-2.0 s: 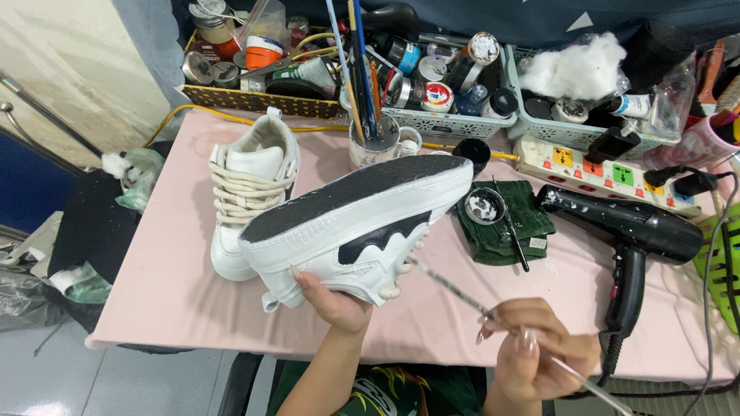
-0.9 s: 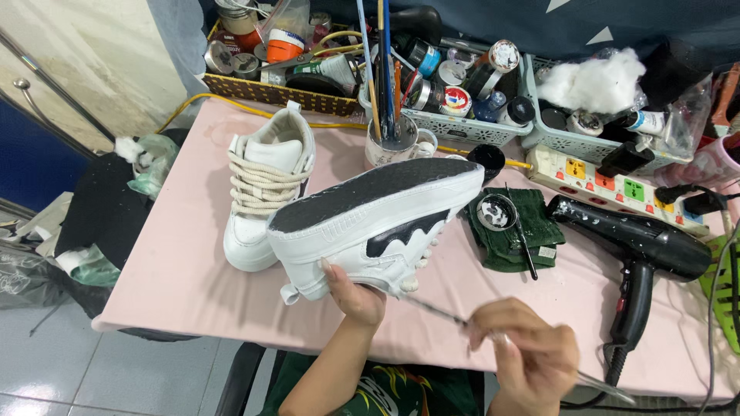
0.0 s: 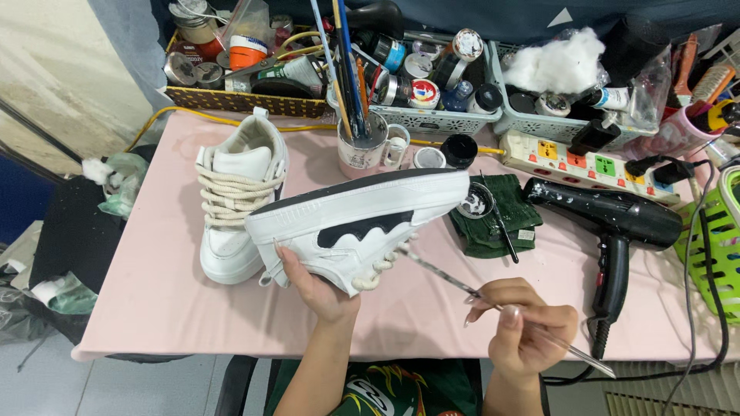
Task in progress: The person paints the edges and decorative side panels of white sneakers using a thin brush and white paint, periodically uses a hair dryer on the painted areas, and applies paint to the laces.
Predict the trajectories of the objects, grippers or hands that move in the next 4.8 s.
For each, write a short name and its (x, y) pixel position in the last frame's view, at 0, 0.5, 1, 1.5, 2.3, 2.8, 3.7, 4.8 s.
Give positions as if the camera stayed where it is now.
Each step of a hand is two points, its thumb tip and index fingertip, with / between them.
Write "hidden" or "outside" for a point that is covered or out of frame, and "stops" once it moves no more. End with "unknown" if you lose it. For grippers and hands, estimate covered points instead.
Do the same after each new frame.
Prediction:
thin clear-handled paintbrush: (505, 312) (517, 310) (512, 309) (510, 196) stops
black hair dryer: (613, 216) (613, 216) (613, 216) (613, 216) (621, 214) (653, 275) (610, 292) (619, 292)
left hand: (280, 252)/(296, 213) (280, 255)/(298, 215) (281, 254)/(292, 216) (288, 255)/(291, 216) (316, 249)/(322, 214) (330, 251)/(339, 221) (336, 250)/(348, 228) (324, 251)/(339, 220)
right hand: (510, 305)/(528, 303) (517, 305)/(540, 304) (513, 303)/(517, 300) (549, 252)/(553, 241) (606, 264)/(622, 262) (642, 303)/(698, 297) (628, 255)/(687, 246) (634, 260)/(703, 248)

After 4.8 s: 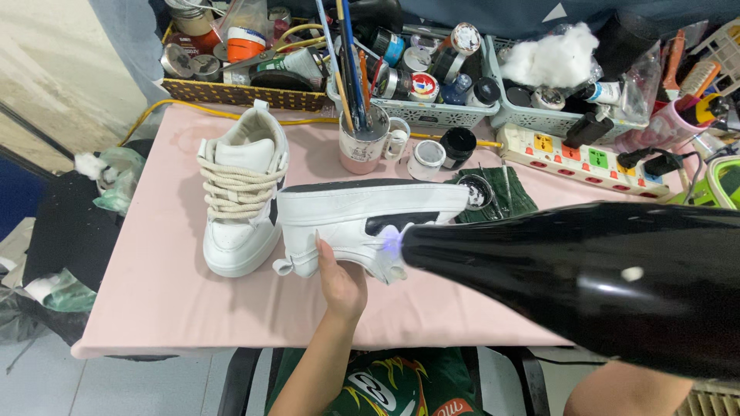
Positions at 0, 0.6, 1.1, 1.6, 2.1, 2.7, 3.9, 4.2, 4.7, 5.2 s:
black hair dryer: (613, 277) (605, 269) (590, 278) (605, 265) (616, 264) (634, 254) (638, 260) (621, 257) (614, 234) (604, 274)
left hand: (323, 244)/(336, 213) (332, 247)/(350, 221) (335, 247)/(360, 227) (330, 246)/(352, 222) (316, 245)/(327, 211) (305, 245)/(317, 209) (303, 247)/(318, 208) (323, 252)/(334, 217) (323, 247)/(337, 215) (314, 230)/(339, 204)
right hand: (626, 246)/(693, 233) (617, 235)/(686, 217) (608, 242)/(680, 224) (624, 243)/(705, 224) (623, 246)/(708, 224) (621, 268)/(700, 245) (601, 273)/(682, 259) (603, 251)/(702, 231) (602, 250)/(663, 220) (610, 236)/(669, 212)

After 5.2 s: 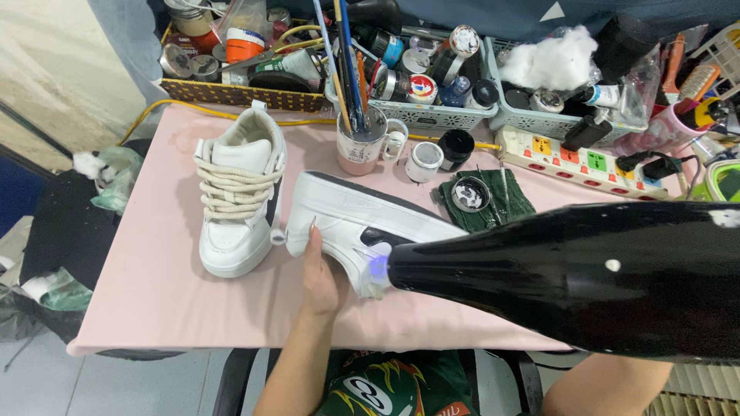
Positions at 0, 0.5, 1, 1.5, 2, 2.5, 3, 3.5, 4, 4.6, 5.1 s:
white sneaker with black wavy panel: (368, 233) (380, 244) (375, 247) (372, 227) (366, 219) (363, 218) (412, 234) (401, 233) (384, 230) (393, 221) (407, 218)
black hair dryer: (601, 277) (598, 273) (611, 289) (603, 290) (617, 230) (601, 200) (589, 200) stops
left hand: (314, 230)/(339, 206) (338, 190)/(368, 188) (350, 179)/(382, 179) (363, 156)/(388, 165) (356, 148)/(381, 158) (329, 153)/(359, 157) (330, 150)/(377, 157) (380, 231)/(357, 177) (371, 200)/(346, 187) (371, 204)/(358, 164) (368, 221)/(363, 162)
right hand: (608, 240)/(666, 216) (616, 242)/(670, 224) (614, 240)/(664, 229) (615, 241)/(662, 234) (617, 225)/(661, 222) (592, 237)/(614, 239) (466, 332)/(490, 252) (484, 219)/(449, 216) (476, 228)/(436, 234) (469, 242)/(456, 216) (470, 265)/(463, 222)

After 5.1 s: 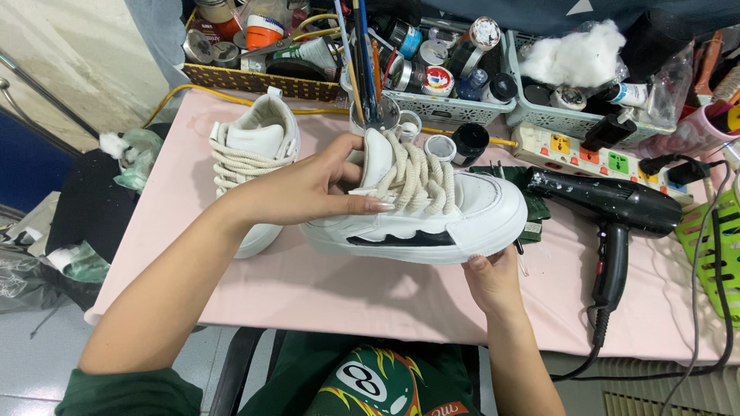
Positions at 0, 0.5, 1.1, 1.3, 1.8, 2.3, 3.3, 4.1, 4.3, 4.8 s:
white sneaker with black wavy panel: (416, 208) (404, 210) (394, 212) (388, 208) (302, 166) (116, 163) (174, 181) stops
white sneaker with black wavy panel: (254, 155) (254, 155) (254, 155) (254, 155) (254, 155) (230, 175) (222, 210) (315, 188) (340, 188) (363, 198)
left hand: (376, 209)/(374, 149) (371, 190)/(369, 156) (351, 180)/(365, 203) (337, 190)/(353, 202) (243, 225)/(241, 202) (100, 207)/(42, 191) (182, 289)/(140, 209) (243, 221)/(269, 189) (248, 218)/(283, 186) (267, 221)/(298, 189)
right hand: (479, 259)/(475, 216) (479, 240)/(474, 199) (429, 237)/(433, 202) (411, 234)/(422, 200) (389, 232)/(386, 201) (235, 173)/(239, 119) (238, 181)/(264, 138) (412, 162)/(403, 119) (428, 222)/(445, 115) (439, 234)/(481, 139)

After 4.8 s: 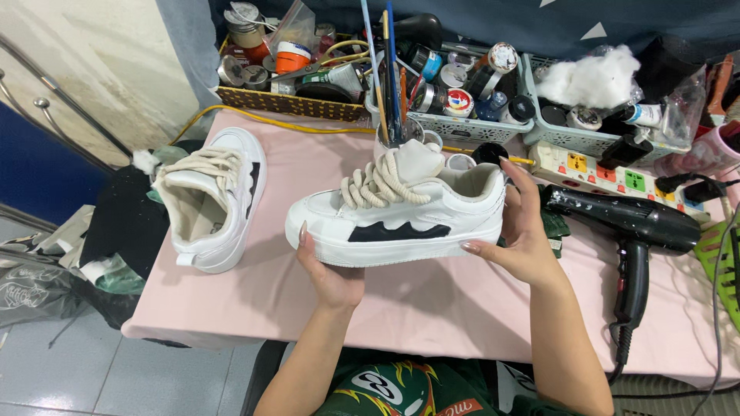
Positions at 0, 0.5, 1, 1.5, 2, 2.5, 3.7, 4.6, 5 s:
white sneaker with black wavy panel: (397, 214) (384, 208) (368, 201) (422, 216) (410, 224) (414, 219) stops
thin clear-handled paintbrush: (529, 233) (529, 233) (529, 233) (529, 233) (531, 226) (530, 230) (499, 139) (503, 126) (536, 145)
left hand: (302, 234)/(328, 204) (367, 248)/(367, 224) (332, 211)/(352, 198) (383, 224)/(378, 192) (374, 233)/(371, 203) (381, 231)/(377, 195) (386, 229)/(379, 192) stops
right hand: (466, 249)/(507, 161) (442, 252)/(488, 195) (486, 267)/(489, 252) (547, 230)/(551, 224) (530, 232)/(540, 227) (533, 231)/(540, 227) (483, 150)/(478, 149) (490, 135)/(484, 140) (540, 140)/(530, 151)

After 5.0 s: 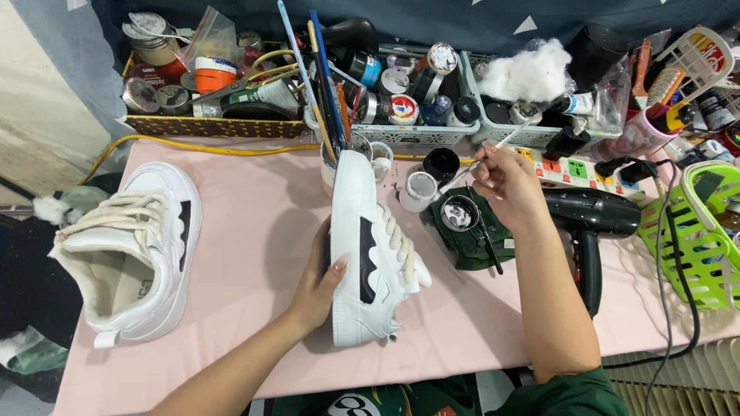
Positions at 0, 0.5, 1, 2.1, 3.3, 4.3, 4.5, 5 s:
white sneaker with black wavy panel: (373, 252) (372, 252) (373, 252) (368, 218) (362, 216) (364, 222) stops
thin clear-handled paintbrush: (488, 154) (456, 159) (489, 135) (542, 313) (517, 314) (525, 314) stops
left hand: (344, 260)/(333, 217) (344, 259)/(332, 217) (346, 260)/(331, 217) (349, 249)/(313, 190) stops
right hand: (492, 146)/(484, 158) (432, 170)/(441, 173) (471, 133)/(466, 146) (537, 310)/(556, 295) (480, 298)/(503, 294) (472, 298)/(487, 294) (469, 295)/(488, 290) (470, 287)/(487, 287)

